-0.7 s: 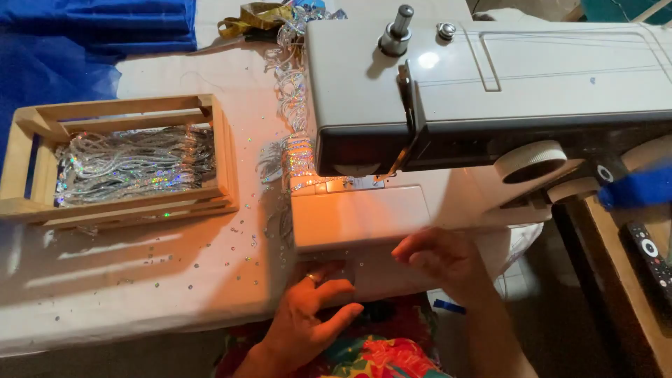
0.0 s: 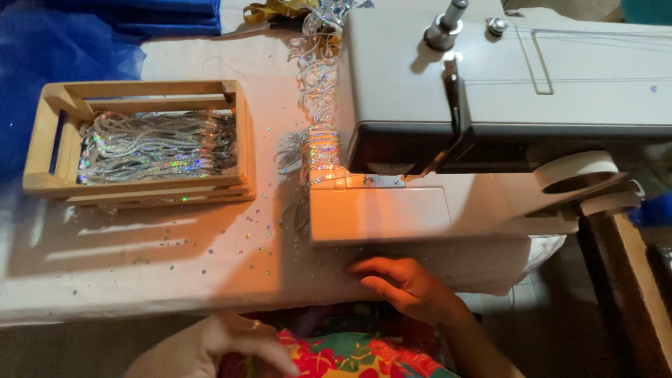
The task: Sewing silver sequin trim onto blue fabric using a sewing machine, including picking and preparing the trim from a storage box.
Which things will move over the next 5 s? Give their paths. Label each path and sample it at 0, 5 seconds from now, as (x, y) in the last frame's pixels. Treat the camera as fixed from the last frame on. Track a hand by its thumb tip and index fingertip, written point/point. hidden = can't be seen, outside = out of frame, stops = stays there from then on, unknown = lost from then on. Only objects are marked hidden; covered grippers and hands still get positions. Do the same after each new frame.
right hand: (366, 282)/(350, 273) (434, 315)/(406, 313)

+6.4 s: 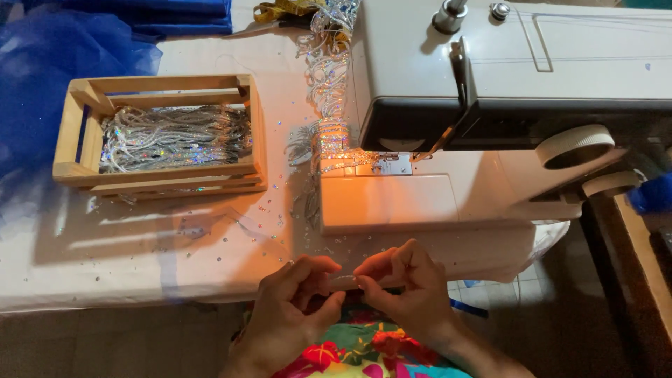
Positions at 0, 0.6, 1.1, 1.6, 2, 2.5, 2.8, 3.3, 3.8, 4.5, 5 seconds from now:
silver sequin strand: (336, 279) (331, 287) (330, 289) (349, 300) (349, 302) (346, 299) (347, 296) (362, 289) (371, 296) (382, 277) (383, 172)
left hand: (341, 298)/(338, 274) (344, 289)/(345, 287) (340, 289)/(342, 290) (351, 303)/(349, 303) (353, 302)/(351, 304) (356, 298)/(353, 300) (352, 306)/(357, 298) (351, 283)/(357, 287) (366, 301)/(367, 294) (379, 273)/(377, 274) (367, 176)/(352, 183)
right hand: (360, 280)/(399, 278) (361, 286)/(401, 285) (384, 287)/(410, 276) (363, 298)/(385, 276) (359, 298)/(385, 275) (359, 294)/(388, 274) (361, 289)/(395, 275) (377, 290)/(415, 278) (377, 296)/(416, 310) (381, 277)/(414, 280) (430, 141)/(432, 141)

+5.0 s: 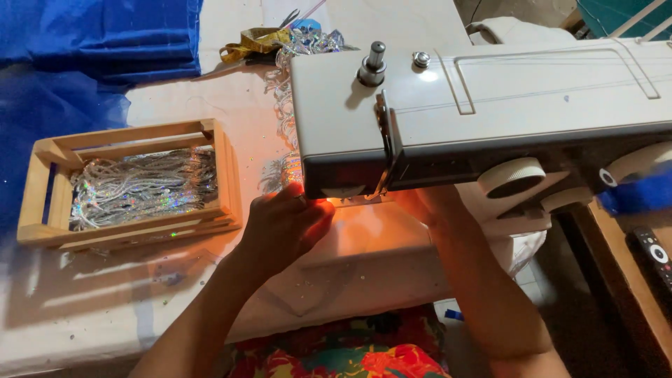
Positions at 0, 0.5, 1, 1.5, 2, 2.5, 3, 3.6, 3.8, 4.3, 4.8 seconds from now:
left hand: (330, 212)/(317, 219) (336, 212)/(326, 215) (334, 211)/(324, 212) (323, 202)/(321, 217) (321, 205)/(325, 214) (335, 204)/(322, 218) (331, 202)/(315, 219) (333, 205)/(317, 220) (329, 202)/(318, 219) (312, 210)/(308, 234) (321, 186)/(328, 202)
right hand: (391, 170)/(392, 170) (357, 241)/(364, 227) (353, 242)/(354, 215) (355, 240)/(361, 220) (356, 242)/(357, 217) (357, 246)/(357, 215) (353, 251)/(356, 215) stops

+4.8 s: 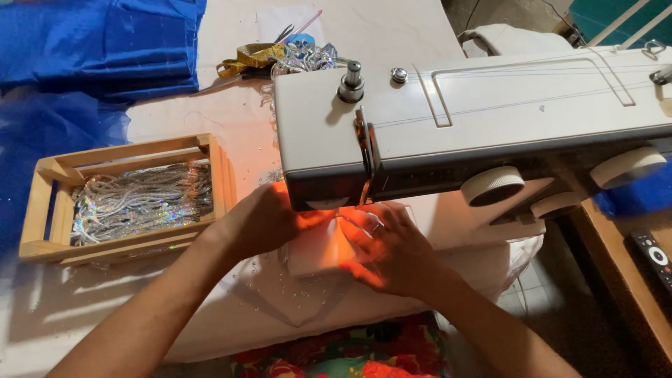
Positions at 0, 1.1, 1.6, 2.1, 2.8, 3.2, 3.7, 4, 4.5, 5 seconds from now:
left hand: (309, 198)/(315, 214) (313, 225)/(316, 220) (331, 233)/(329, 215) (328, 230)/(320, 229) (319, 232)/(314, 236) (321, 237)/(315, 233) (328, 238)/(320, 234) (335, 241)/(324, 224) (327, 250)/(311, 224) (328, 252)/(316, 221)
right hand: (341, 264)/(344, 225) (335, 261)/(337, 222) (335, 261)/(335, 227) (338, 222)/(357, 222) (347, 219)/(354, 216) (348, 228)/(355, 213) (347, 212)/(353, 210) (342, 212)/(351, 209) (343, 211)/(353, 211) (338, 217)/(348, 214)

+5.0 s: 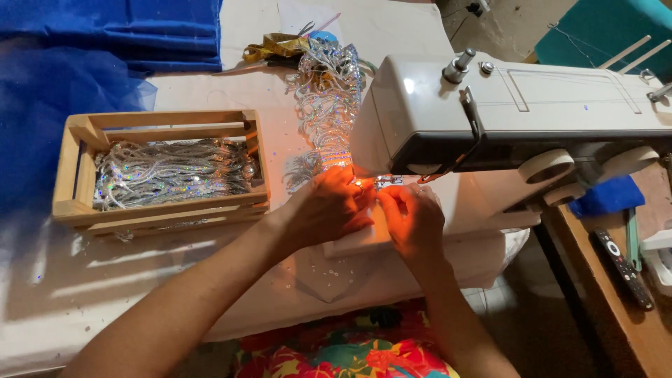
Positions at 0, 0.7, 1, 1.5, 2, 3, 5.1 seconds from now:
left hand: (380, 224)/(366, 196) (374, 215)/(376, 191) (377, 215)/(379, 192) (377, 213)/(377, 192) (378, 211)/(377, 194) (378, 211)/(373, 193) (221, 163)/(214, 169)
right hand: (381, 194)/(390, 193) (381, 207)/(396, 196) (382, 207)/(391, 202) (385, 209)/(389, 207) (384, 210)/(384, 201) (382, 211)/(383, 200) unknown

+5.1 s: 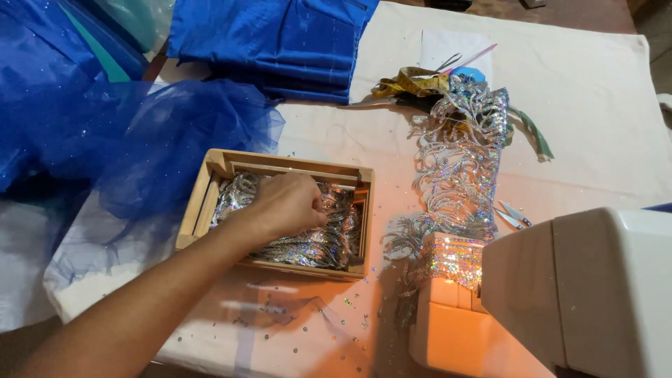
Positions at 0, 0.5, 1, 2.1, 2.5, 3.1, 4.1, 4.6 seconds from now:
silver sequin strand: hidden (325, 212) (262, 196) outside outside outside outside outside
left hand: (325, 216)/(318, 220) (320, 211)/(321, 213) (261, 171)/(262, 163) outside outside outside outside outside

